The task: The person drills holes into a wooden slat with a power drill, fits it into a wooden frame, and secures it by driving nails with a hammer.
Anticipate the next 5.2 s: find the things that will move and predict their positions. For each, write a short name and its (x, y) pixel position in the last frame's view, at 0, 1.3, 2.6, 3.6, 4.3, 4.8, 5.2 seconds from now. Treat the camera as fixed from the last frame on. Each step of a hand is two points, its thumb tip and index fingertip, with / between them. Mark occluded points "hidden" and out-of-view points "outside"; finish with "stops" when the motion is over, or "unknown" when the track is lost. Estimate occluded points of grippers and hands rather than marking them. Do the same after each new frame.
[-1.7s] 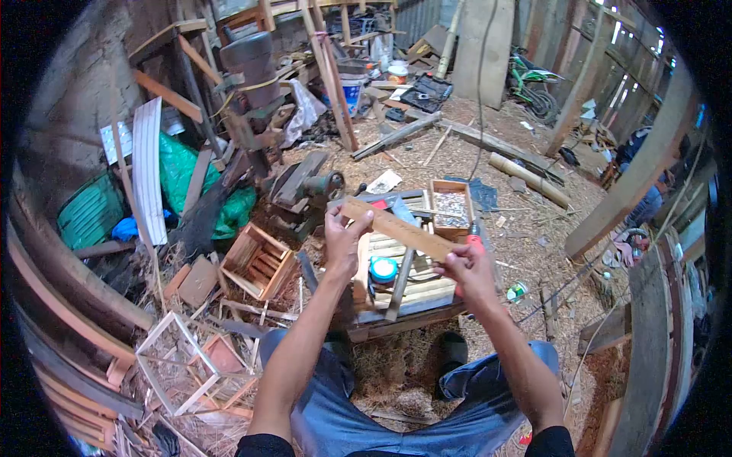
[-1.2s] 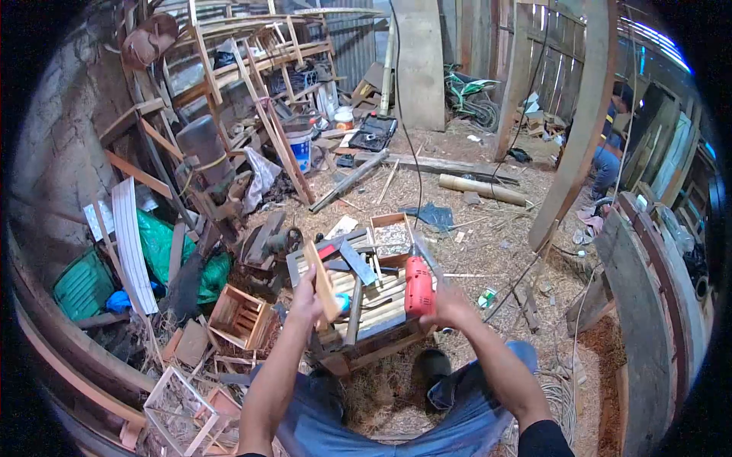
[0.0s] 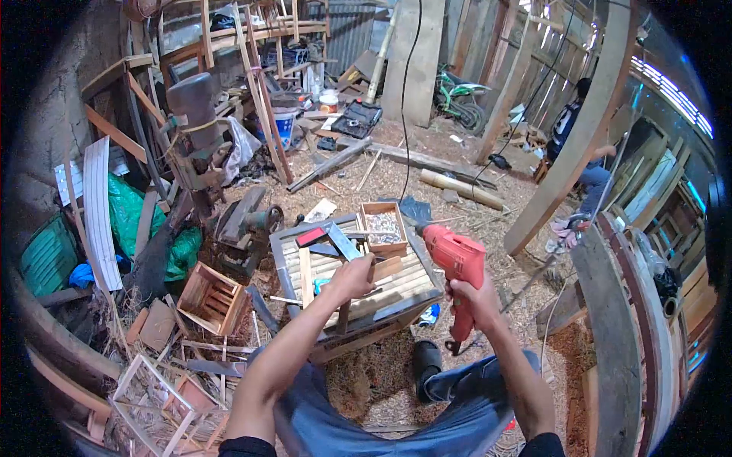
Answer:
wooden slat: (366, 274) (398, 274) (388, 270) (388, 275) stops
red power drill: (457, 260) (476, 276) (477, 268) (456, 284) (455, 281) (445, 276) (456, 273)
left hand: (374, 281)/(370, 263) (410, 278)/(407, 262) (401, 273)/(393, 253) (399, 278)/(398, 264) (401, 282)/(398, 263) (400, 279)/(397, 266) (400, 279)/(396, 269)
right hand: (453, 282)/(458, 265) (484, 294)/(476, 282) (484, 296)/(473, 276) (466, 302)/(457, 291) (463, 298)/(454, 287) (451, 290)/(447, 284) (466, 287)/(457, 279)

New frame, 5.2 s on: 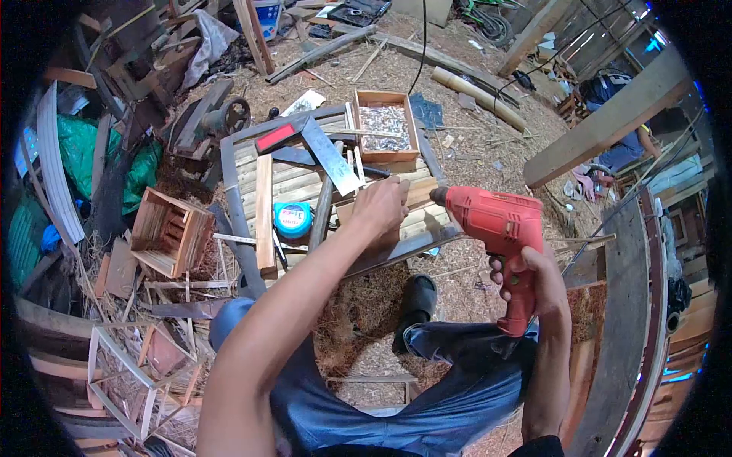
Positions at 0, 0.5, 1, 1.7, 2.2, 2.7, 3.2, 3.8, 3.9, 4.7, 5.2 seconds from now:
wooden slat: (387, 202) (390, 199) (389, 199) (388, 200) (395, 195) (336, 170) (270, 167) (278, 162) (279, 164) (275, 163) (295, 166)
red power drill: (499, 223) (503, 218) (497, 216) (494, 215) (500, 215) (470, 219) (442, 210) (451, 204) (455, 202) (456, 200) (449, 208)
left hand: (404, 208)/(400, 192) (407, 207)/(405, 186) (407, 207)/(403, 188) (405, 207)/(400, 189) (408, 202)/(415, 174) (357, 176)/(356, 139) (289, 169)/(281, 132) (311, 169)/(300, 130) (314, 169)/(302, 130) (313, 166)/(301, 127) (328, 168)/(320, 129)
right hand: (517, 258)/(499, 235) (522, 253)/(504, 230) (517, 253)/(498, 229) (511, 249)/(496, 233) (514, 253)/(501, 228) (480, 274)/(473, 239) (472, 288)/(452, 236) (477, 280)/(456, 226) (481, 278)/(458, 226) (482, 275)/(457, 227) (463, 273)/(452, 228)

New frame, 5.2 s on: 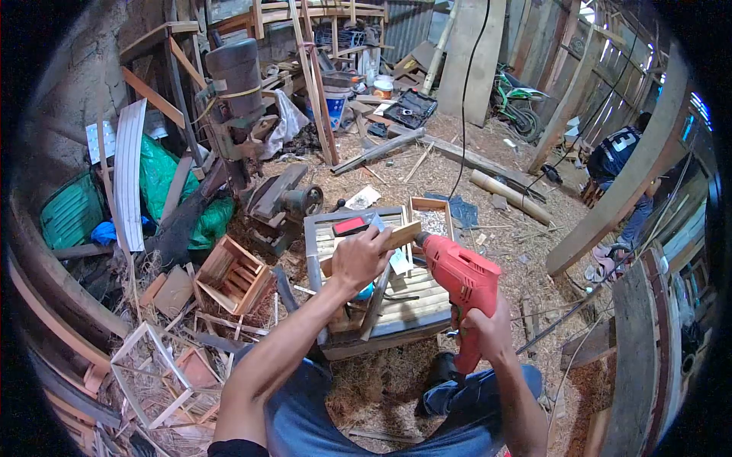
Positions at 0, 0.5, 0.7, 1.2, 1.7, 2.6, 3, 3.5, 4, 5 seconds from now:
wooden slat: (373, 248) (360, 225) (368, 229) (399, 264) (404, 299) (433, 280) (442, 297) (426, 286) (421, 284) (439, 235)
red power drill: (464, 276) (496, 270) (517, 259) (533, 259) (529, 289) (533, 287) (553, 293) (522, 296) (512, 297) (540, 282)
left hand: (393, 252)/(391, 226) (374, 220)/(366, 205) (360, 202)/(385, 209) (408, 244)/(408, 244) (407, 283)/(399, 276) (467, 254)/(465, 255) (447, 298)/(448, 278) (418, 299)/(429, 272) (418, 292)/(423, 270) (427, 252)/(419, 243)
right hand: (470, 313)/(466, 289) (504, 310)/(482, 277) (524, 297)/(501, 273) (542, 296)/(522, 271) (535, 320)/(518, 302) (540, 317)/(524, 301) (552, 320)/(544, 307) (531, 326)/(518, 308) (523, 326)/(507, 309) (544, 305)/(530, 290)

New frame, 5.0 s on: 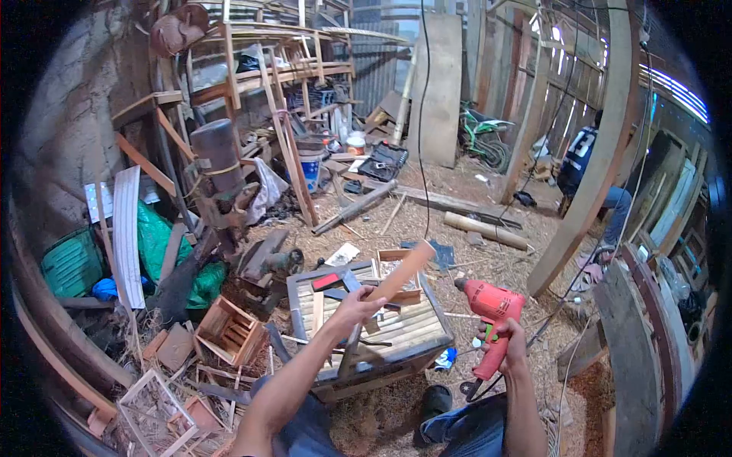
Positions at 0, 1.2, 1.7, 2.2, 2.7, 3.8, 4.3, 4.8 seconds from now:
wooden slat: (396, 280) (406, 309) (415, 320) (401, 310) (401, 309) (395, 310) stops
red power drill: (494, 305) (494, 309) (500, 310) (468, 322) (461, 326) stops
left hand: (385, 295)/(381, 289) (402, 291)/(397, 293) (406, 324)/(399, 310) (395, 303)/(387, 301) (393, 302)/(382, 298) stops
right hand: (500, 324)/(487, 315) (497, 326)/(485, 318) (502, 330)/(493, 321) (479, 347)/(467, 335) (472, 349)/(459, 337) stops

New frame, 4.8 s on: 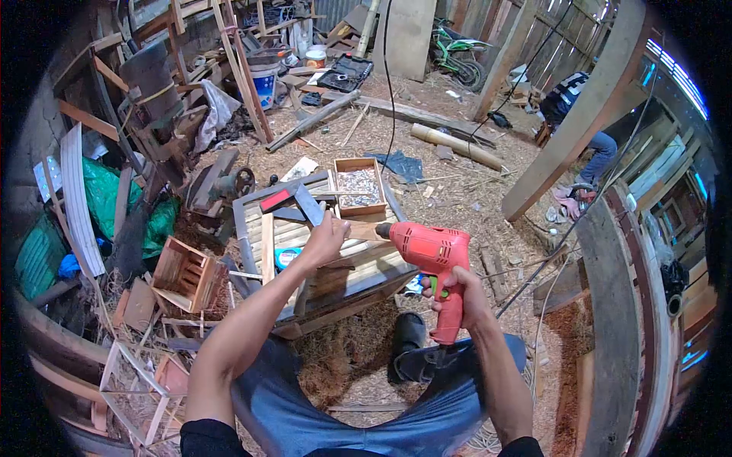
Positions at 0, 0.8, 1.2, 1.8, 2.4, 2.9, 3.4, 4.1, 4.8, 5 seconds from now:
wooden slat: (356, 230) (357, 229) (357, 228) (365, 227) (290, 215) (321, 273) (329, 254) (360, 253) stops
red power drill: (432, 250) (431, 252) (432, 252) (444, 246) (472, 232) (455, 236) (493, 230) (460, 253) (438, 263) (438, 264)
left hand: (349, 220)/(337, 217) (351, 222)/(341, 217) (350, 220)/(339, 213) (356, 216)/(345, 210) (277, 168)/(283, 170) (329, 240)/(325, 234) (344, 243)/(343, 242) (360, 263)/(366, 237) stops
right hand: (448, 277)/(433, 261) (444, 281)/(433, 262) (444, 278)/(435, 258) (459, 273)/(439, 255) (487, 256)/(466, 241) (471, 254)/(449, 239) (496, 261)/(473, 242) (474, 288)/(460, 264) (456, 293)/(442, 274) (455, 293)/(442, 273)

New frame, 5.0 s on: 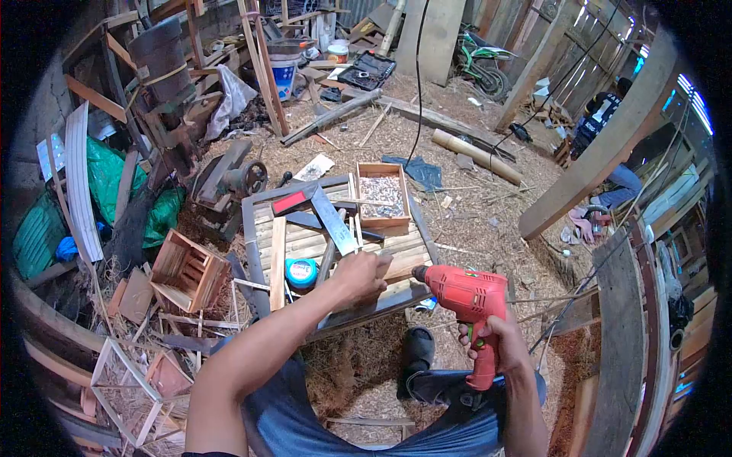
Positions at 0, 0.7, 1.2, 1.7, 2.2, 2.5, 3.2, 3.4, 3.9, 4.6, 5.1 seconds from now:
wooden slat: (379, 272) (380, 271) (383, 266) (358, 251) (273, 155) (257, 192) (282, 254) (335, 266) (392, 249) (380, 255) (382, 255)
red power drill: (469, 295) (464, 290) (485, 284) (532, 256) (505, 248) (491, 245) (457, 247) (482, 247) (524, 259) (503, 283) (476, 287)
left hand: (384, 284)/(389, 256) (384, 279)/(390, 257) (393, 276)/(394, 252) (356, 230)/(386, 240) (252, 159)/(255, 149) (238, 195)/(240, 187) (252, 202)/(330, 215) (323, 213)/(377, 221) (397, 249)/(393, 229) (355, 248)/(345, 235) (348, 262)/(358, 239)
right hand: (484, 328)/(471, 303) (477, 319)/(467, 304) (502, 318)/(486, 291) (542, 291)/(512, 255) (523, 286)/(486, 255) (515, 295)/(478, 260) (483, 304)/(441, 266) (500, 301)/(464, 260) (532, 304)/(505, 270) (514, 324)/(499, 289) (492, 319)/(474, 299)

